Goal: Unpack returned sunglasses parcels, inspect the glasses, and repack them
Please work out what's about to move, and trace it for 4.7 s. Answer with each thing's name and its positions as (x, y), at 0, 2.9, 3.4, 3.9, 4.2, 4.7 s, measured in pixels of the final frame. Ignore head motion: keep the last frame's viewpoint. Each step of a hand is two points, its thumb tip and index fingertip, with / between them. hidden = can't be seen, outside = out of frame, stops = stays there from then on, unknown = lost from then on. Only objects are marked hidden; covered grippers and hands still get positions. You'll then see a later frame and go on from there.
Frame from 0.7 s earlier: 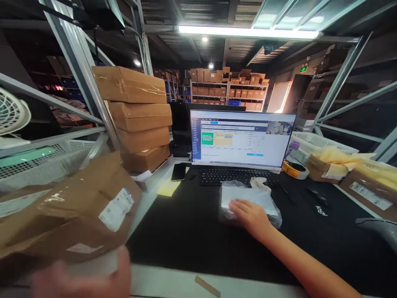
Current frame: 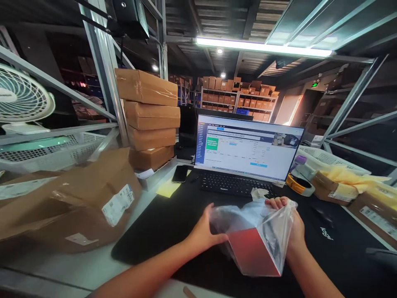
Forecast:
open cardboard shipping box: (93, 203) (93, 203) (87, 212) (100, 202) (101, 202) (99, 198)
clear plastic bag: (254, 232) outside hidden hidden hidden hidden
printed sunglasses box sleeve: (257, 244) hidden hidden (222, 221) stops
strip of brown tape: (189, 293) (189, 293) (189, 293) (189, 293) (189, 293) outside
left hand: (228, 238)/(215, 205) (74, 272)/(110, 234) (64, 166)/(61, 172) (100, 176)/(87, 173) (124, 180)/(116, 171) outside

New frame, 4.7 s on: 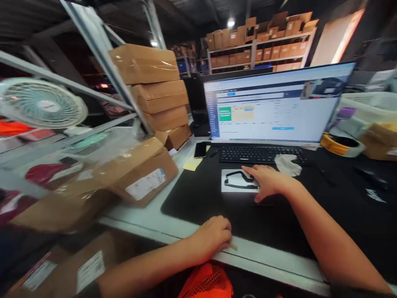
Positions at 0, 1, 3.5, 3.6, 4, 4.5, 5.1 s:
clear plastic bag: hidden (132, 151) (137, 137) stops
printed sunglasses box sleeve: (242, 184) (244, 184) (227, 192) (231, 188) (232, 191) (236, 189) (228, 162)
left hand: (230, 248)/(229, 244) (138, 148)/(134, 148) unknown
right hand: (260, 201)/(245, 167) (260, 200)/(243, 168) (252, 197)/(248, 189) (260, 193)/(256, 184) (248, 216)/(266, 176) (266, 213)/(277, 169) (257, 218)/(266, 171)

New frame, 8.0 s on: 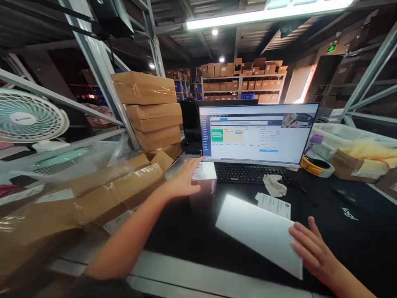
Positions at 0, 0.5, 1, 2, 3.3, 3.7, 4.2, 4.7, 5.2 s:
white inner box tray: (261, 233) (254, 239) (248, 239) (235, 239) hidden (229, 241) (240, 240) (257, 198) (258, 186)
white instruction leaflet: (275, 208) (275, 208) (251, 210) (230, 232) hidden (236, 252) (236, 252) hidden hidden
small white printed card: (261, 198) (261, 198) (261, 198) (261, 198) hidden hidden (226, 241) hidden hidden
black glasses case: hidden hidden hidden (246, 200) hidden hidden (258, 207) (311, 178) (250, 197)
left hand: (196, 184)/(203, 157) (232, 249)/(222, 240) unknown
right hand: (294, 243)/(286, 246) (291, 260)/(280, 265) (267, 221)/(259, 205) (267, 272)/(248, 252) unknown

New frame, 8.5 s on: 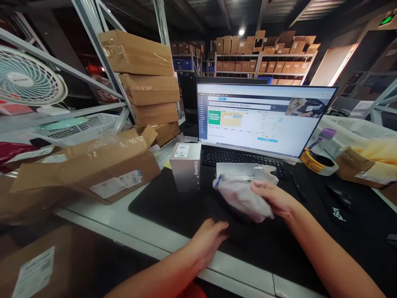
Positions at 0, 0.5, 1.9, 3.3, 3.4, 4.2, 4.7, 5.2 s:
gray drawstring pouch: (244, 197) (267, 182) (205, 195) (218, 188) (218, 188) (226, 184) (228, 180) (214, 184)
shield sunglasses: hidden hidden hidden hidden hidden hidden (269, 169) (272, 156)
left hand: (230, 222)/(223, 220) (221, 232)/(218, 216) (200, 210)/(207, 209) (206, 194)/(211, 192) (207, 197)/(214, 194) (196, 187)/(209, 173) (199, 182)/(200, 180) unknown
right hand: (251, 185)/(253, 191) (276, 174)/(268, 176) (223, 195)/(220, 198) (230, 194)/(224, 190) (228, 195)/(224, 192) (261, 177)/(253, 174) (281, 161)/(274, 157) (291, 153)/(285, 157)

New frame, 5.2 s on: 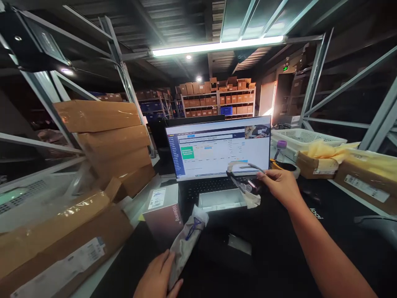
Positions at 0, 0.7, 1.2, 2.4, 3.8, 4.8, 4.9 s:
gray drawstring pouch: (198, 233) (180, 248) stops
shield sunglasses: (245, 180) (234, 196) (234, 206) (221, 182) (228, 200) (212, 194) (211, 193)
right hand: (258, 174)/(256, 178) (218, 207)/(219, 216) (219, 214)/(221, 217) (239, 184)/(239, 185) (255, 193)/(247, 194) (254, 207)/(254, 203) (251, 207)/(251, 203)

